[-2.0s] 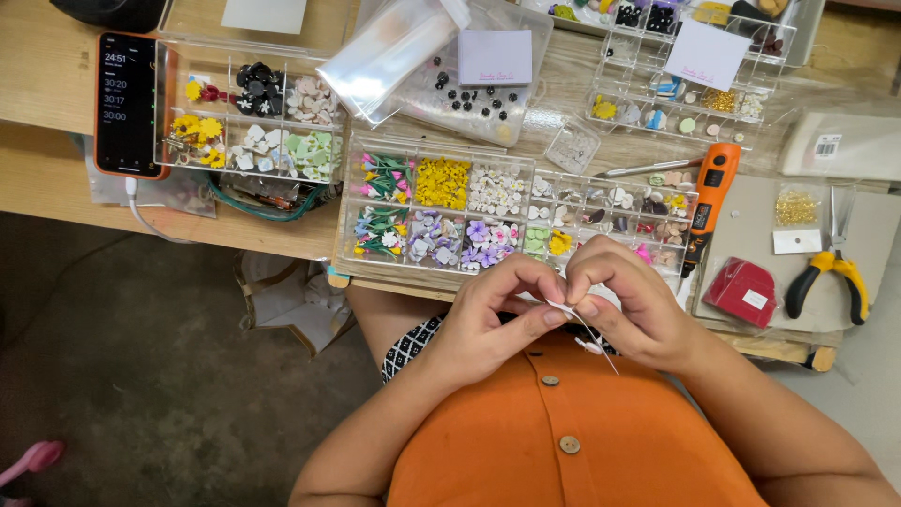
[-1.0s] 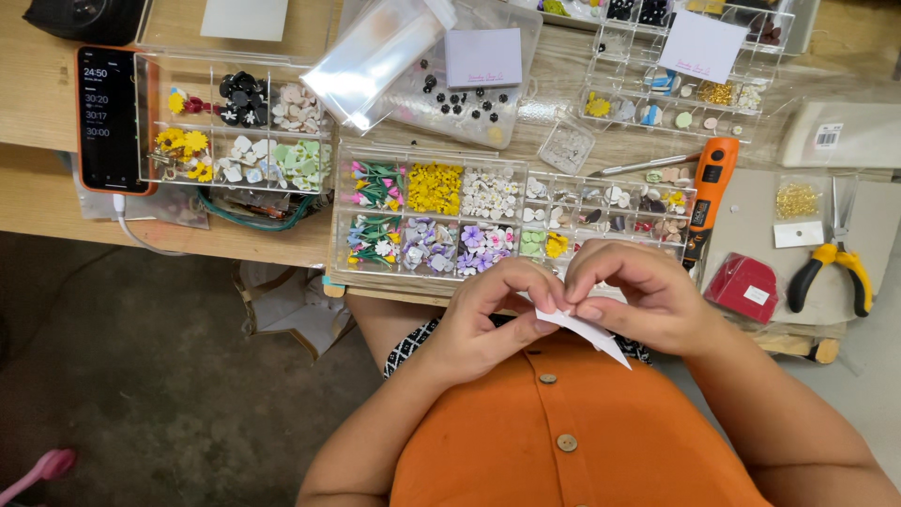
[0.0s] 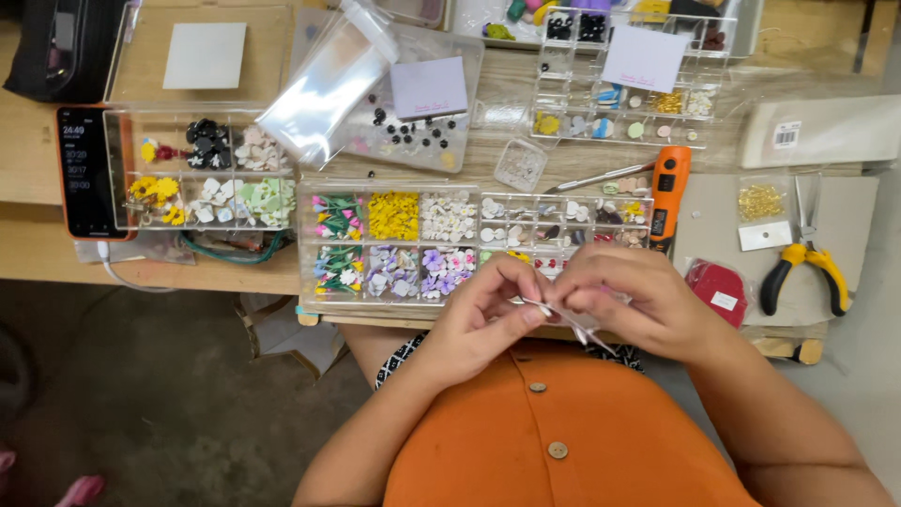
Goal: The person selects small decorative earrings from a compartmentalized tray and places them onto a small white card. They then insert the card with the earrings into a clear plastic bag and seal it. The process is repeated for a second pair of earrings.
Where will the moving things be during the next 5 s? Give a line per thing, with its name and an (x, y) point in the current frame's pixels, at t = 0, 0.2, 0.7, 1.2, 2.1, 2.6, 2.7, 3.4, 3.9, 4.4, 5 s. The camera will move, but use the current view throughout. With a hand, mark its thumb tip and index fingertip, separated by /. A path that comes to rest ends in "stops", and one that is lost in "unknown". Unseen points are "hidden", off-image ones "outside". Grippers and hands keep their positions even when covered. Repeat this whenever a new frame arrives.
small white card with earrings: (566, 321) (568, 284) (591, 255) (507, 250) (281, 177) (272, 200) (275, 211) (439, 356) (514, 303) (563, 254) (606, 250)
clear plastic bag: hidden hidden hidden hidden hidden hidden hidden (473, 298) (572, 283) (514, 254) (527, 235)
left hand: (538, 309)/(533, 298) (535, 283)/(529, 273) (567, 271)/(576, 216) (468, 245)/(497, 211) (267, 181)/(281, 154) (252, 204)/(268, 190) (259, 211)/(273, 201) (433, 336)/(443, 326) (502, 292)/(508, 299) (470, 264)/(457, 211) (484, 231)/(450, 177)
right hand: (573, 293)/(549, 298) (624, 309)/(603, 266) (627, 257)/(623, 224) (545, 241)/(531, 212) (346, 140)/(335, 123) (338, 120)/(343, 104) (339, 131)/(346, 121) (498, 339)/(503, 351) (648, 233)/(650, 215) (589, 274)/(596, 258) (608, 281)/(607, 239)

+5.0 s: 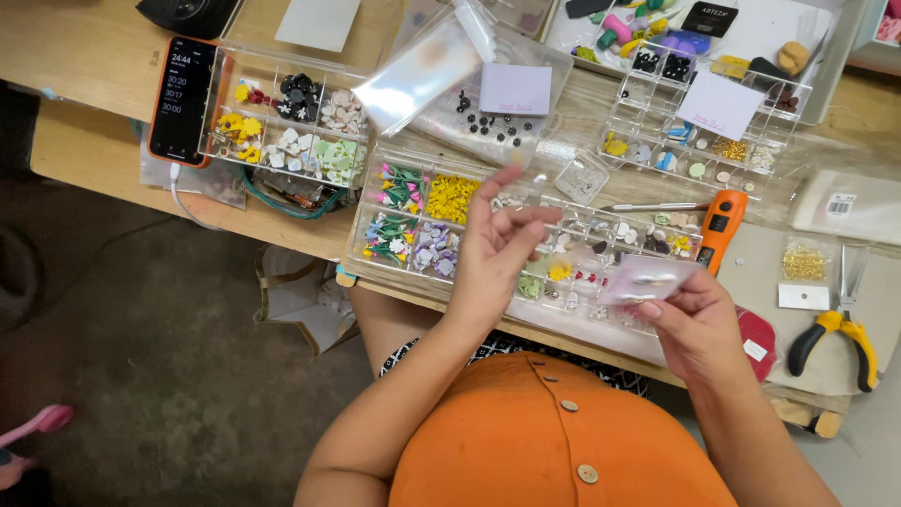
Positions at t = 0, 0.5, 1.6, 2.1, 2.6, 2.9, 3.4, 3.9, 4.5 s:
small white card with earrings: (648, 280) (612, 315) (579, 264) (574, 262) (585, 251) (589, 253) (606, 261) (604, 253) (595, 249)
clear plastic bag: (577, 246) (584, 295) (527, 217) (532, 225) (560, 237) (573, 243) (593, 255) (601, 254) (606, 253)
left hand: (543, 231)/(522, 174) (567, 259)/(594, 259) (525, 205)/(501, 191) (537, 209)/(513, 205) (552, 216)/(528, 211) (559, 230)/(540, 220) (573, 248)/(562, 241) (561, 239)/(573, 218) (555, 236)/(580, 238)
right hand: (644, 309)/(650, 271) (615, 336)/(636, 326) (593, 289)/(606, 282) (592, 284)/(605, 275) (607, 275)/(621, 262) (616, 270)/(623, 255) (634, 257)/(622, 242) (641, 279)/(618, 255) (636, 265)/(640, 272)

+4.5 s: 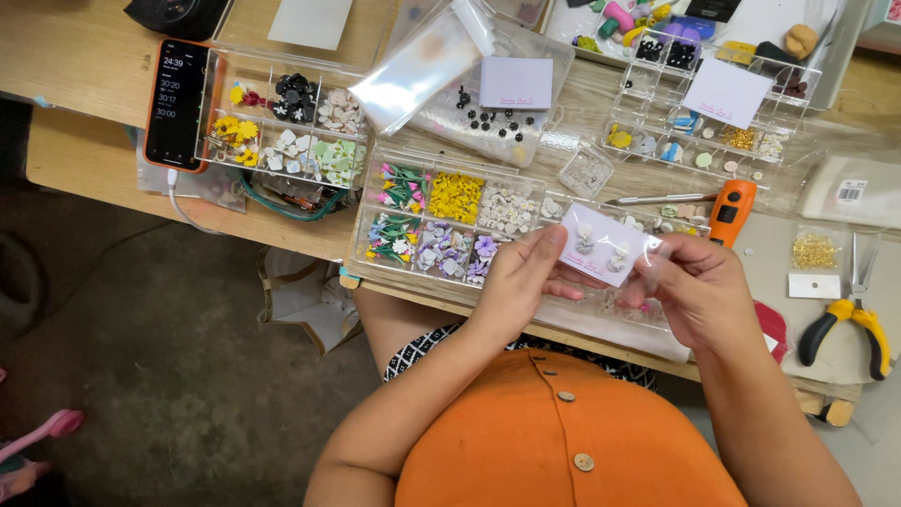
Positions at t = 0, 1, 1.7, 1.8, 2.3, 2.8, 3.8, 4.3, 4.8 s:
small white card with earrings: (601, 245) (597, 243) (563, 224) (560, 223) (564, 229) (585, 260) (603, 336) (684, 421) outside
clear plastic bag: (612, 249) (618, 246) (598, 244) (597, 246) (600, 274) (575, 320) (614, 307) (725, 406) outside
left hand: (560, 234)/(585, 234) (533, 219)/(572, 204) (553, 219)/(588, 241) (559, 218)/(596, 244) (563, 243)/(584, 257) (580, 253)/(587, 311) (620, 275)/(630, 235) (746, 394)/(788, 378) outside
right hand: (643, 260)/(647, 267) (642, 263)/(651, 255) (622, 268)/(608, 252) (622, 267)/(600, 249) (674, 272)/(686, 266) (599, 326)/(593, 305) (654, 258)/(679, 239) (788, 379)/(797, 378) (832, 499)/(820, 489)

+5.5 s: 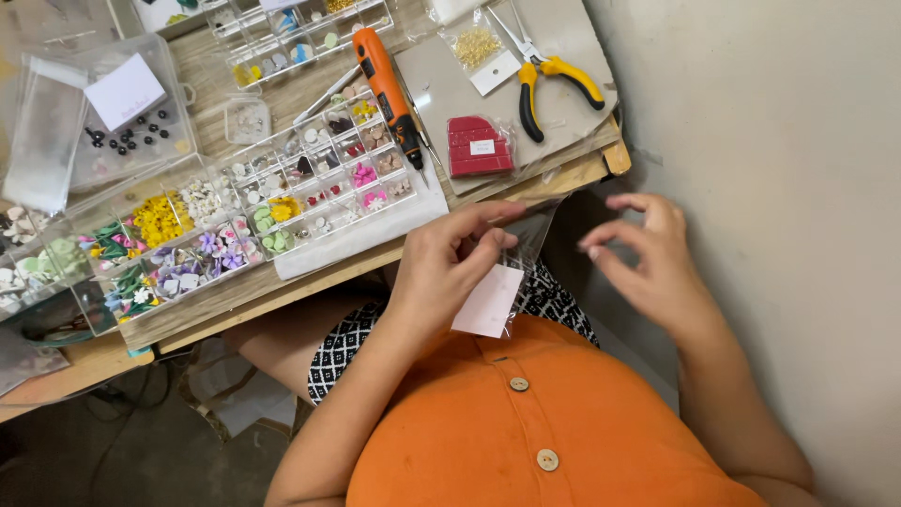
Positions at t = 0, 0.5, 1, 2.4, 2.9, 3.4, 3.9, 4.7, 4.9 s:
small white card with earrings: (489, 300) (485, 301) (485, 303) (487, 305) (487, 305) (520, 294) (539, 306) (508, 251) (506, 249)
clear plastic bag: (507, 272) (501, 276) (502, 276) (505, 278) (504, 278) (520, 280) (543, 302) (505, 251) (503, 249)
left hand: (500, 234)/(522, 207) (493, 238)/(511, 209) (491, 242)/(505, 217) (493, 245)/(509, 224) (493, 246)/(509, 225) (509, 254)/(516, 223) (420, 211)/(536, 228) (483, 235)/(520, 201) (481, 237)/(516, 198)
right hand: (594, 255)/(593, 246) (580, 256)/(621, 217) (594, 237)/(584, 206) (573, 263)/(578, 260) (587, 241)/(587, 217) (547, 256)/(543, 243) (550, 265)/(546, 255) (524, 268)/(534, 261) (523, 261)/(532, 264)

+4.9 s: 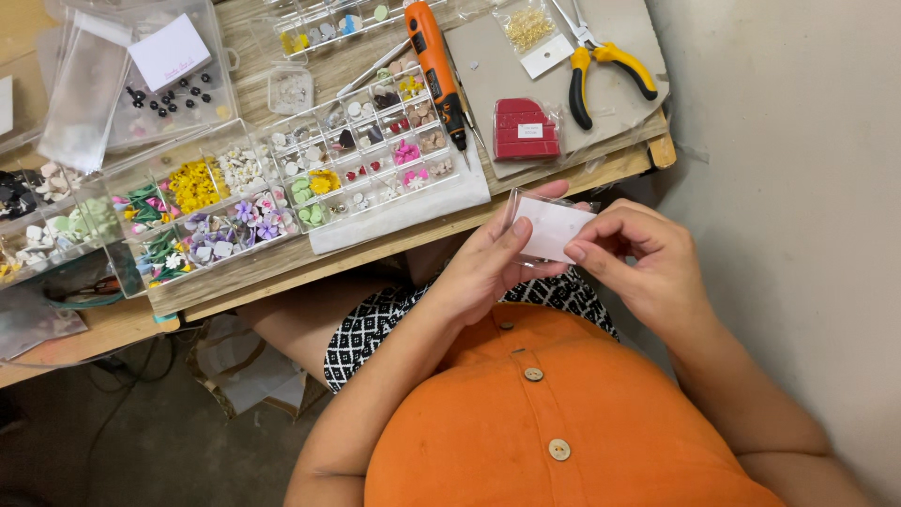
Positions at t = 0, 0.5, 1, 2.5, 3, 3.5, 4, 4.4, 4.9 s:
small white card with earrings: (552, 231) (551, 229) (550, 230) (562, 247) (535, 241) (524, 264) (529, 268) (545, 272) (542, 279)
clear plastic bag: (549, 231) (549, 228) (549, 229) (562, 245) (536, 240) (524, 262) (529, 265) (545, 271) (542, 278)
left hand: (533, 215)/(563, 181) (531, 217)/(559, 182) (532, 220)/(560, 184) (557, 245)/(585, 208) (520, 235)/(547, 194) (531, 261)/(528, 241) (528, 250)/(523, 244) (542, 256)/(538, 254) (544, 258)/(544, 254)
right hand: (569, 244)/(577, 248) (576, 232)/(583, 241) (575, 232)/(586, 241) (619, 199)/(642, 200) (584, 218)/(576, 217) (561, 246)/(563, 243) (561, 242)/(562, 245) (571, 229)/(569, 233) (562, 239)/(559, 233)

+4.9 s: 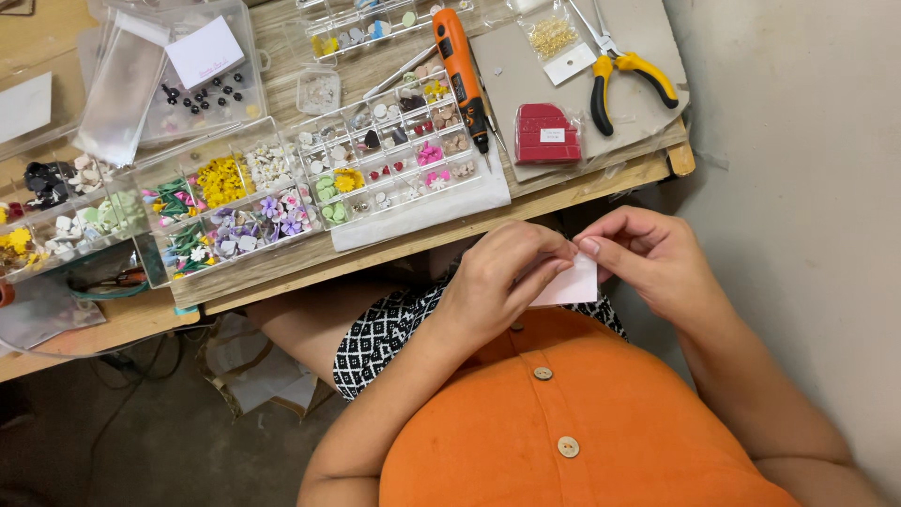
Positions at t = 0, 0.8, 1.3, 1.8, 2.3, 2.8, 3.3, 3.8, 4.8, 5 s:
small white card with earrings: (566, 282) (551, 270) (559, 284) (562, 287) (562, 284) (562, 287) (561, 287) (517, 239) (265, 241) (243, 246)
clear plastic bag: (566, 280) (552, 267) (561, 282) (562, 284) (562, 282) (562, 284) (561, 286) (517, 236) (263, 239) (241, 243)
left hand: (572, 259)/(572, 255) (562, 249)/(556, 240) (565, 260)/(558, 239) (563, 259)/(559, 255) (558, 255)/(558, 254) (559, 258)/(557, 255) (571, 272)/(563, 257) (503, 260)/(470, 223) (219, 264)/(262, 211) (201, 270)/(237, 222)
right hand: (584, 243)/(581, 238) (579, 251)/(585, 245) (581, 260)/(588, 263) (584, 260)/(590, 261) (583, 260)/(593, 249) (578, 260)/(578, 235) (573, 260)/(577, 251) (552, 213)/(558, 209) (306, 267)/(259, 172) (290, 273)/(234, 173)

